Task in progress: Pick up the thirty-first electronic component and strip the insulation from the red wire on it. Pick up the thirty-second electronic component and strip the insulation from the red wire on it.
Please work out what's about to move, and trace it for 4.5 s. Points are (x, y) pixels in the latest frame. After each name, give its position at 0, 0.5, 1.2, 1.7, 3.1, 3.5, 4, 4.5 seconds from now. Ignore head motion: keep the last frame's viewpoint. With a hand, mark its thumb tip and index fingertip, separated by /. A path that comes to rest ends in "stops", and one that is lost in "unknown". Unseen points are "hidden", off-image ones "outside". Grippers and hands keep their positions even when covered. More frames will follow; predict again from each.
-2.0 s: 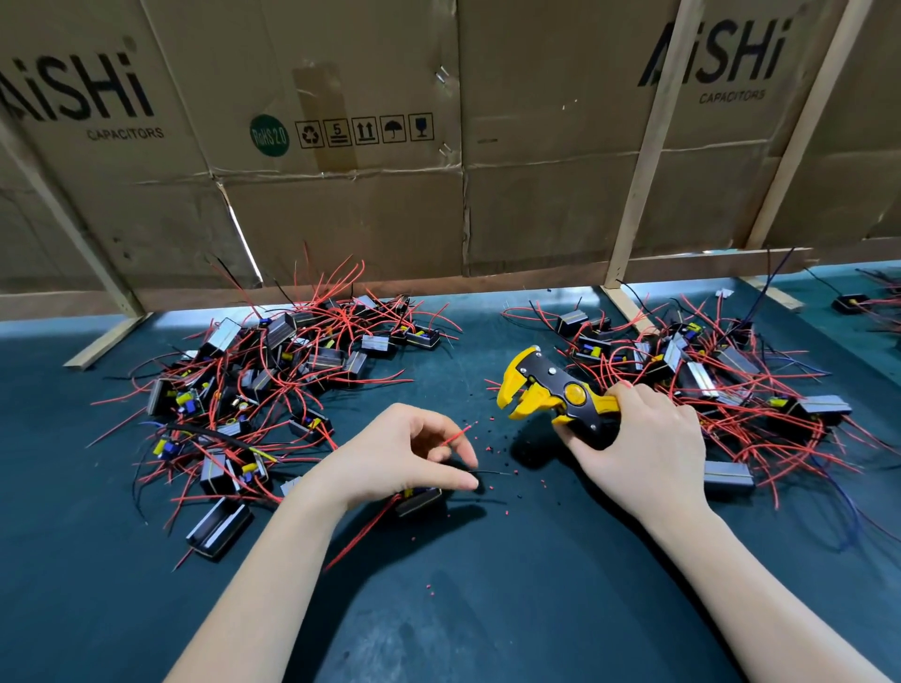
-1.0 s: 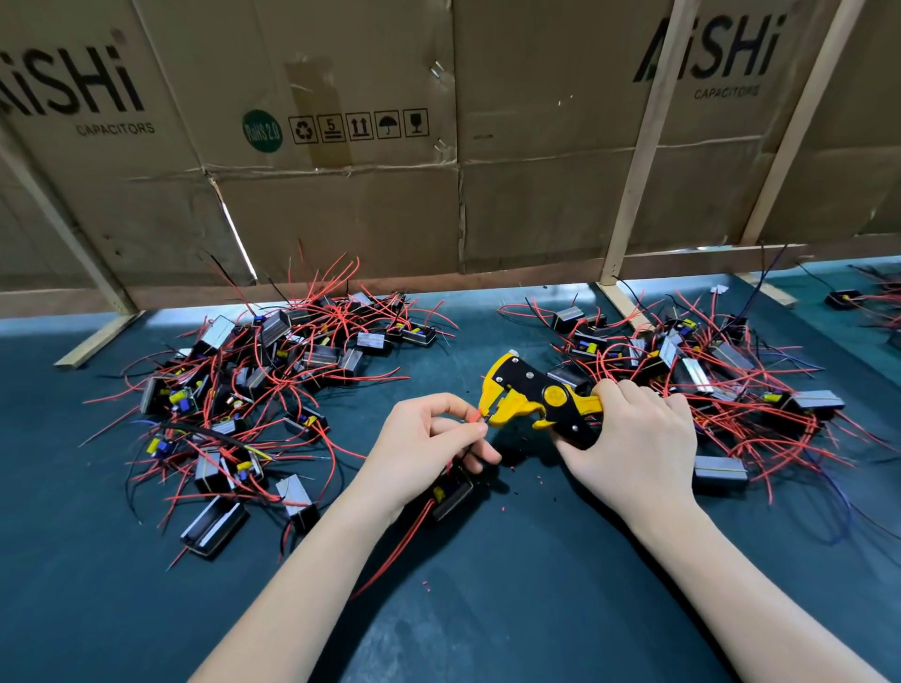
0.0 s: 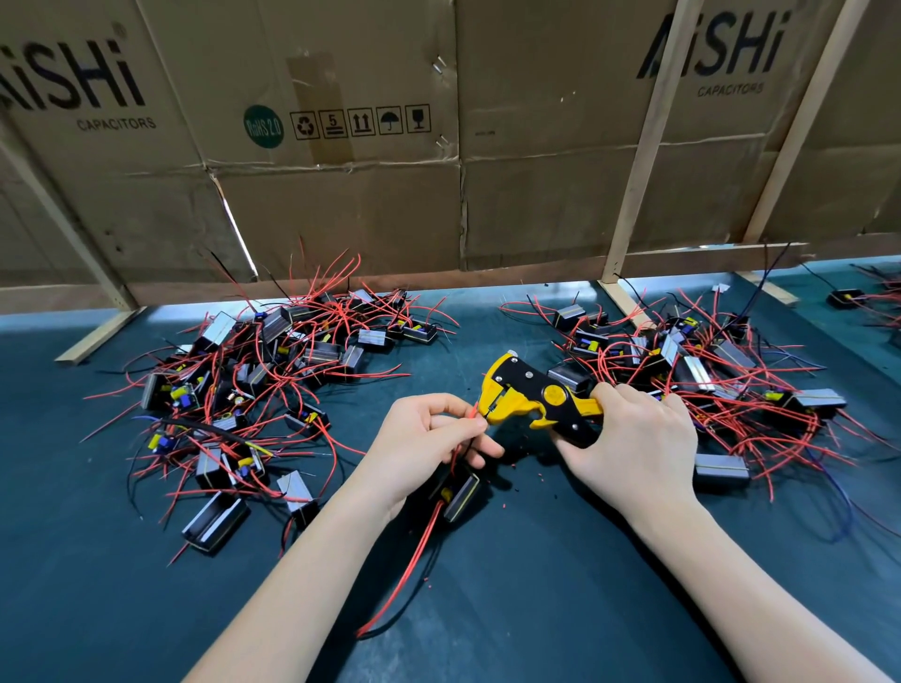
yellow and black wire stripper: (542, 394) (541, 397) (554, 392) (543, 405) (611, 357) stops
black component with red wires: (459, 496) (456, 496) (401, 495) (395, 483) hidden hidden hidden hidden
black component with red wires: (352, 358) (352, 358) (352, 358) (352, 358) (352, 358) (349, 357) (347, 357) (361, 408)
left hand: (480, 422)/(482, 432) (480, 424)/(479, 433) (461, 419)/(462, 431) (449, 425)/(441, 424) (290, 366)/(308, 353) (371, 390)/(358, 333) (367, 393)/(353, 350) (377, 405)/(369, 400)
right hand: (554, 435)/(599, 421) (554, 450)/(599, 438) (556, 429)/(606, 412) (552, 444)/(596, 415) (569, 393)/(551, 401) (582, 384)/(560, 398) (579, 386)/(560, 399) (576, 391)/(560, 400)

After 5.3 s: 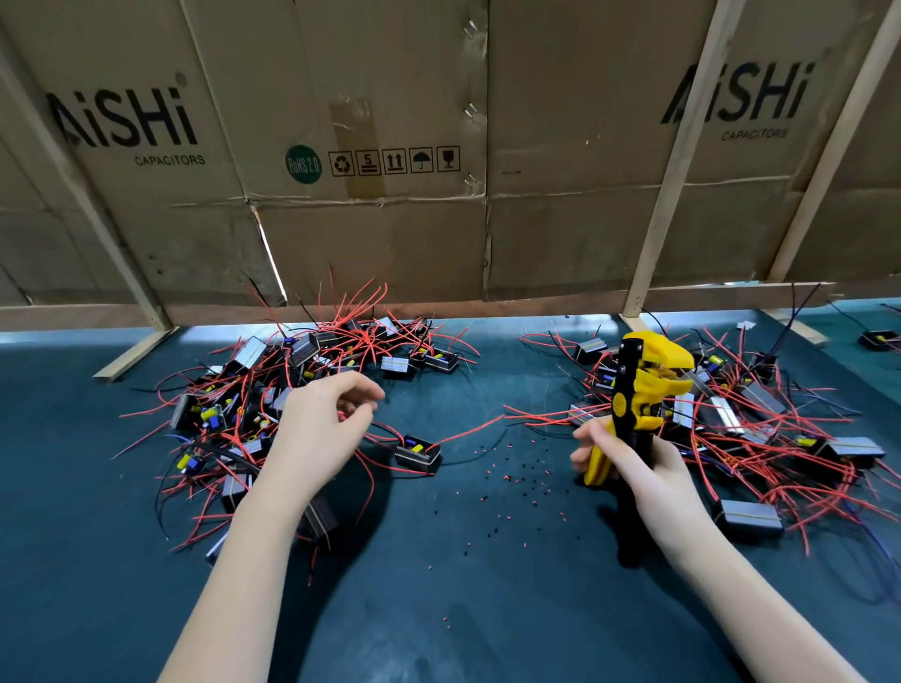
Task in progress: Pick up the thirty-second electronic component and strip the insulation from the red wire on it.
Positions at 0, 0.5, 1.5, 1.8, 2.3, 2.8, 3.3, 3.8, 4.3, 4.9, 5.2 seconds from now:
yellow and black wire stripper: (638, 396) (644, 394) (641, 395) (638, 396) (638, 397) (635, 397) (634, 398) (597, 414) (584, 418) (570, 431) (569, 432)
black component with red wires: (417, 453) (418, 452) (420, 448) (421, 425) (442, 439) (438, 445) (420, 413) (452, 521) (435, 537) (457, 531) (455, 528)
left hand: (364, 411)/(383, 402) (399, 414)/(366, 459) (421, 425)/(415, 430) (405, 409)/(408, 412) (396, 430)/(398, 395) (429, 415)/(416, 396) (390, 389)/(404, 376) (479, 458)/(480, 468) (483, 461)/(489, 456) (499, 466)/(499, 460) (496, 462)/(497, 458)
right hand: (595, 434)/(579, 436) (600, 430)/(581, 435) (596, 433)/(580, 437) (594, 434)/(579, 435) (595, 433)/(579, 436) (589, 432)/(578, 438) (583, 431)/(578, 437) (563, 450)/(609, 471) (584, 461)/(639, 454) (578, 481)/(629, 461) (577, 476)/(625, 467)

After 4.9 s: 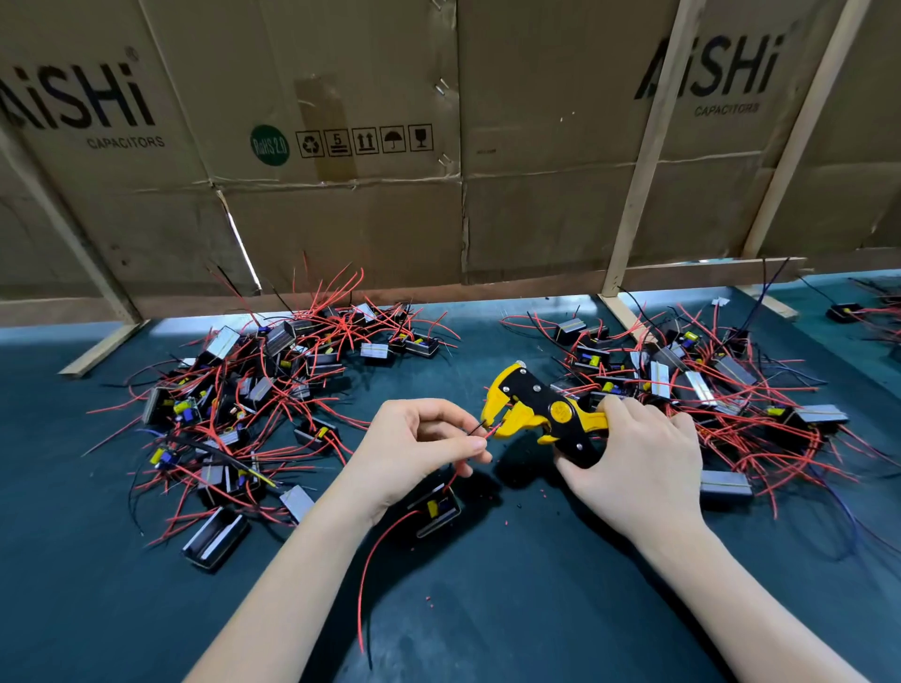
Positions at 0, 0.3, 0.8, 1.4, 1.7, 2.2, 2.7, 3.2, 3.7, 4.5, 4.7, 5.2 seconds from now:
left hand: (478, 446)/(478, 441) (475, 443)/(476, 439) (477, 443)/(478, 439) (474, 441)/(474, 437) (474, 441)/(473, 439) (475, 440)/(474, 436) (472, 442)/(471, 442) (479, 437)/(484, 450) (482, 436)/(483, 453) (482, 434)/(485, 452) (484, 434)/(486, 449) (483, 409)/(492, 435)
right hand: (558, 458)/(607, 436) (556, 454)/(603, 442) (555, 456)/(606, 450) (551, 459)/(604, 448) (550, 461)/(602, 450) (544, 460)/(601, 462) (551, 435)/(607, 452) (556, 432)/(607, 435) (549, 450)/(595, 439) (555, 466)/(607, 457) (556, 468)/(609, 460) (533, 450)/(577, 428)

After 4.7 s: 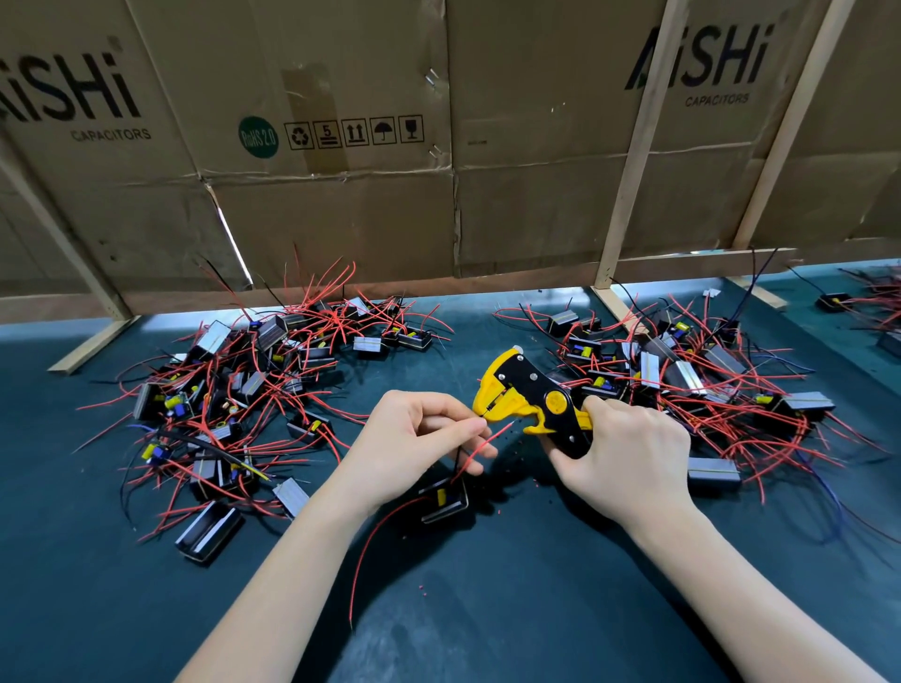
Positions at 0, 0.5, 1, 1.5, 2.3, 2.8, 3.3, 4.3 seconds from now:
yellow and black wire stripper: (542, 400) (529, 401) (512, 387) (531, 379) (528, 380) (525, 382) (522, 386) (526, 391)
left hand: (476, 424)/(478, 439) (474, 399)/(484, 425) (459, 390)/(470, 417) (477, 433)/(479, 438) (468, 424)/(472, 438) (463, 425)/(470, 442) (460, 429)/(468, 447) (448, 436)/(459, 457)
right hand: (548, 458)/(600, 449) (525, 441)/(569, 419) (543, 443)/(576, 377) (560, 421)/(605, 382) (559, 410)/(602, 379) (557, 409)/(600, 379) (546, 406)/(601, 395) (561, 418)/(602, 393)

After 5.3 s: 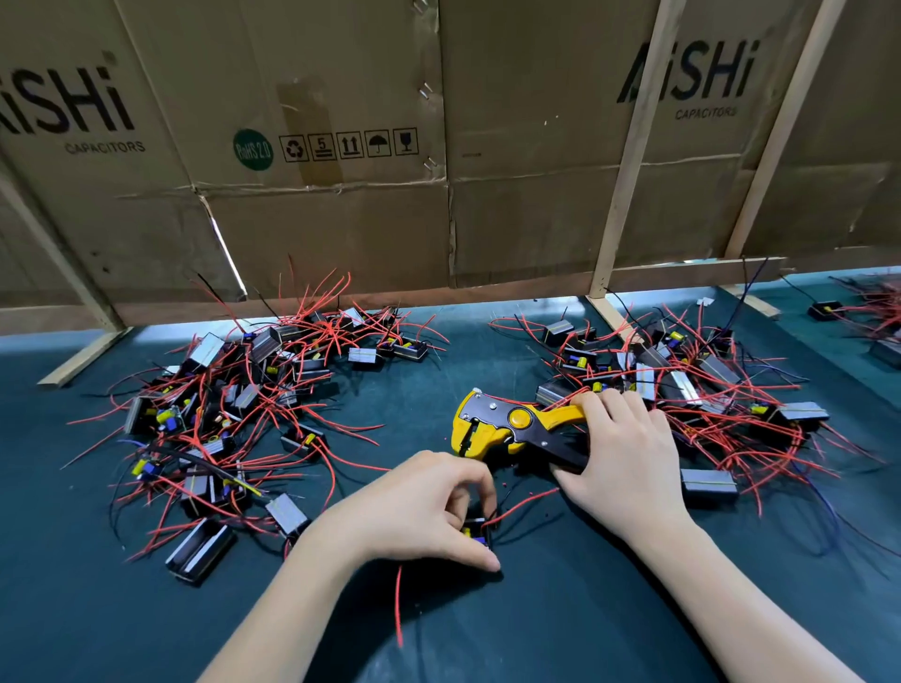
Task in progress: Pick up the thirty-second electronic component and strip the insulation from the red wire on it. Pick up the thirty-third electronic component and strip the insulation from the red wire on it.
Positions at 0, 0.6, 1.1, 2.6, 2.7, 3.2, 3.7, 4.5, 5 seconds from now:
yellow and black wire stripper: (515, 424) (509, 446) (515, 410) (532, 399) (532, 399) (529, 402) (521, 414) (527, 408) (527, 409)
black component with red wires: (474, 532) (660, 376) hidden hidden hidden hidden hidden hidden hidden
black component with red wires: (301, 439) (301, 439) (301, 439) (301, 439) (301, 439) (331, 447) (421, 491) (434, 507) (428, 496)
left hand: (499, 565)/(487, 518) (596, 377)/(606, 321) (294, 414)/(297, 393) (374, 538)/(420, 460) (365, 482)/(391, 434) (369, 461)/(343, 449) (443, 458)/(438, 452) (451, 467)/(445, 474) (444, 450)/(445, 456)
right hand: (559, 471)/(585, 417) (549, 473)/(584, 413) (537, 449)/(571, 410) (551, 441)/(590, 408) (551, 441)/(590, 407) (551, 444)/(588, 409) (550, 450)/(591, 412) (560, 452)/(597, 413) (561, 453)/(595, 413)

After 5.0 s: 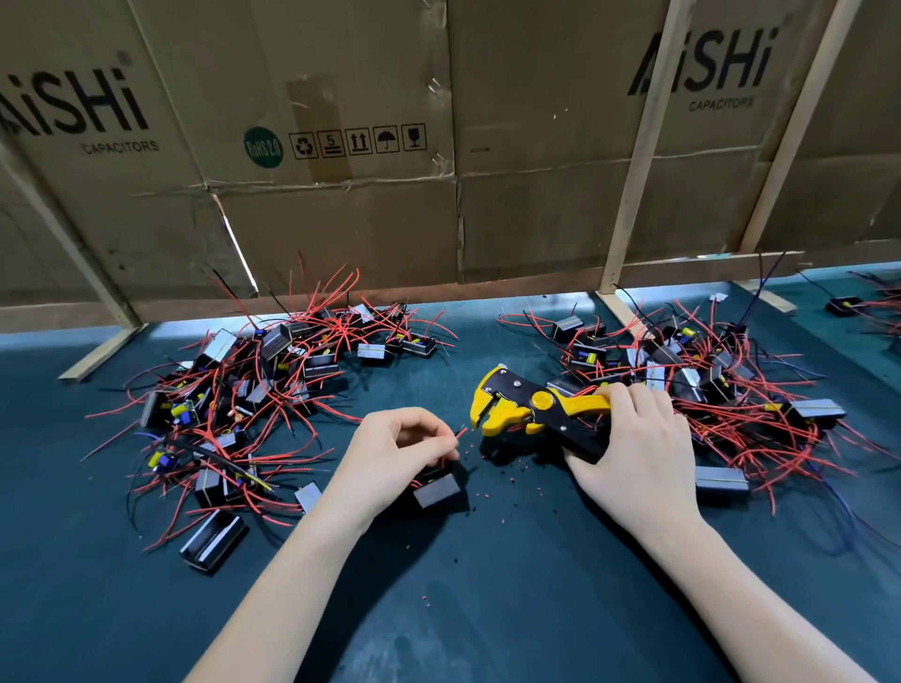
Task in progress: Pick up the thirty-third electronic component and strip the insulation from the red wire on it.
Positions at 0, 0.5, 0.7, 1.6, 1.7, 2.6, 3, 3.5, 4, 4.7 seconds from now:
yellow and black wire stripper: (535, 404) (525, 413) (523, 413) (522, 413) (522, 411) (521, 414) (521, 415) (526, 410) (537, 405) (519, 414)
black component with red wires: (435, 489) (459, 491) (458, 489) (458, 494) (458, 492) (457, 493) stops
left hand: (452, 444)/(453, 451) (446, 445)/(445, 430) (437, 449)/(456, 450) (469, 452)/(468, 460) (468, 450)/(468, 458) (466, 451)/(463, 465) (466, 452)/(463, 466) (461, 454)/(472, 466) (457, 461)/(456, 428) (463, 459)/(446, 438)
right hand: (569, 449)/(604, 409) (565, 459)/(591, 412) (560, 458)/(590, 411) (560, 442)/(596, 415) (561, 446)/(597, 413) (563, 435)/(597, 414) (564, 450)/(600, 427) (561, 447)/(605, 433) (567, 441)/(614, 413) (553, 445)/(595, 420)

